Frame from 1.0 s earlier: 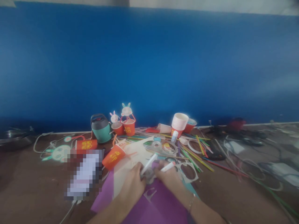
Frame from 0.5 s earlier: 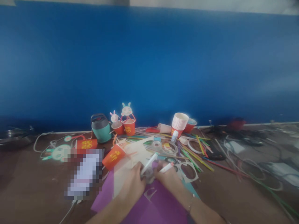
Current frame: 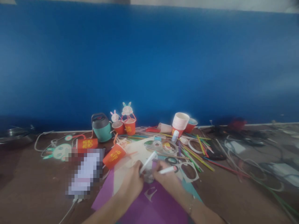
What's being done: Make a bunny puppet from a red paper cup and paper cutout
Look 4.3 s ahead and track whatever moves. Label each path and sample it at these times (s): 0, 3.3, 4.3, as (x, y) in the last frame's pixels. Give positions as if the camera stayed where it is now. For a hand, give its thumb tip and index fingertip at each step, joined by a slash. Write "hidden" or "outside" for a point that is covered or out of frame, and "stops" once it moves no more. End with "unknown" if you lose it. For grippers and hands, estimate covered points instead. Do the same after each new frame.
left hand: (139, 176)/(143, 172) (142, 168)/(145, 168) (142, 168)/(144, 168)

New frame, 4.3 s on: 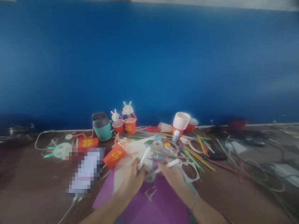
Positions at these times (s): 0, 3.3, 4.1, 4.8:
white marker with red ends: (168, 166) (160, 171) (143, 155) (136, 164)
white marker with teal ends: (144, 158) (156, 163) (142, 151) (135, 160)
left hand: (142, 167)/(144, 168) (141, 166)/(148, 162) (140, 159)/(142, 157) (125, 174)/(130, 162)
right hand: (159, 164)/(162, 169) (151, 170)/(150, 175) (164, 160)/(160, 162) (155, 181)/(149, 171)

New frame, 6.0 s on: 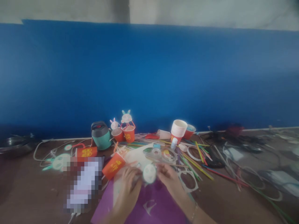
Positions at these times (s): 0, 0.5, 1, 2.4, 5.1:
round paper bunny face cutout: (149, 173) (147, 176) (150, 184) (149, 179) (149, 179)
left hand: (140, 177)/(142, 175) (147, 185)/(145, 169) (129, 181)/(136, 167) (147, 196)/(149, 189) outside
right hand: (156, 172)/(155, 167) (154, 175)/(153, 169) (159, 180)/(153, 175) (170, 165)/(165, 164) (142, 157)/(140, 159)

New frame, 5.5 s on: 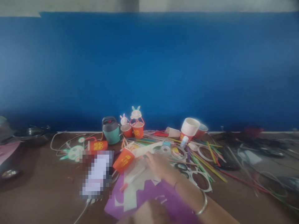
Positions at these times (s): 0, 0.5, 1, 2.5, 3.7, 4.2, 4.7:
white marker with teal ends: hidden hidden (160, 173) (156, 187) (154, 188) stops
left hand: outside (150, 189)/(152, 183) (138, 187)/(148, 181) (132, 188)/(142, 175) (133, 189)/(142, 175) (131, 186)/(141, 176) (131, 186)/(141, 175)
right hand: (147, 160)/(146, 158) (162, 153)/(156, 147) (154, 173)/(157, 168) (142, 188)/(147, 192) (141, 192)/(146, 194) (141, 191)/(145, 193) (140, 188)/(145, 192)

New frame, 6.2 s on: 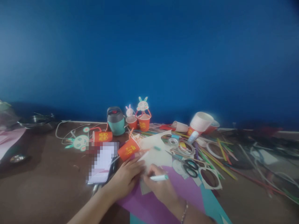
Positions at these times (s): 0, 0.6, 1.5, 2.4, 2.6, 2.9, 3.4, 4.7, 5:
right hand: (144, 176)/(150, 180) (148, 177)/(153, 180) (150, 183)/(155, 183) (153, 175)/(160, 179) (153, 177)/(159, 180) (152, 179)/(158, 182) (152, 179)/(157, 182) (149, 173)/(156, 178) (148, 172)/(156, 177)

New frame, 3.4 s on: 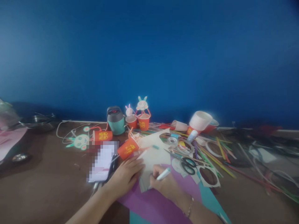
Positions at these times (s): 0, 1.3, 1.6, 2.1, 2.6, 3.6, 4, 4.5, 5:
right hand: (152, 177)/(156, 180) (149, 172)/(155, 176) (148, 170)/(155, 175) (148, 169)/(155, 174) (151, 168)/(157, 174) (154, 176)/(159, 177) (154, 176)/(159, 178) (149, 178)/(155, 181) (148, 179)/(154, 182)

